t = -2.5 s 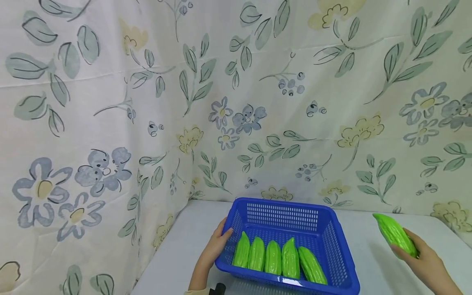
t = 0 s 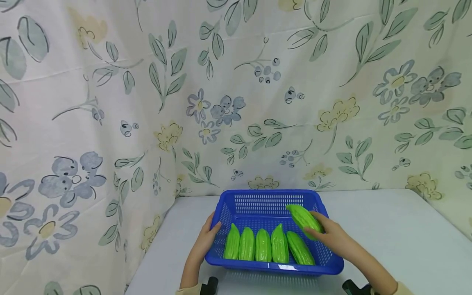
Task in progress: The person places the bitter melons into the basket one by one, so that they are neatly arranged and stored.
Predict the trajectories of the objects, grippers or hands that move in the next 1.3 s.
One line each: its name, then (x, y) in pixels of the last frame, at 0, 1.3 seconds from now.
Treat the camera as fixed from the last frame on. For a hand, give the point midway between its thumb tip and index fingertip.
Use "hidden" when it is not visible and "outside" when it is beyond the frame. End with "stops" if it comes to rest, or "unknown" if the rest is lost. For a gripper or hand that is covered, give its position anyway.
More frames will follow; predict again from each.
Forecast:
green bitter melon: (305, 221) (291, 244)

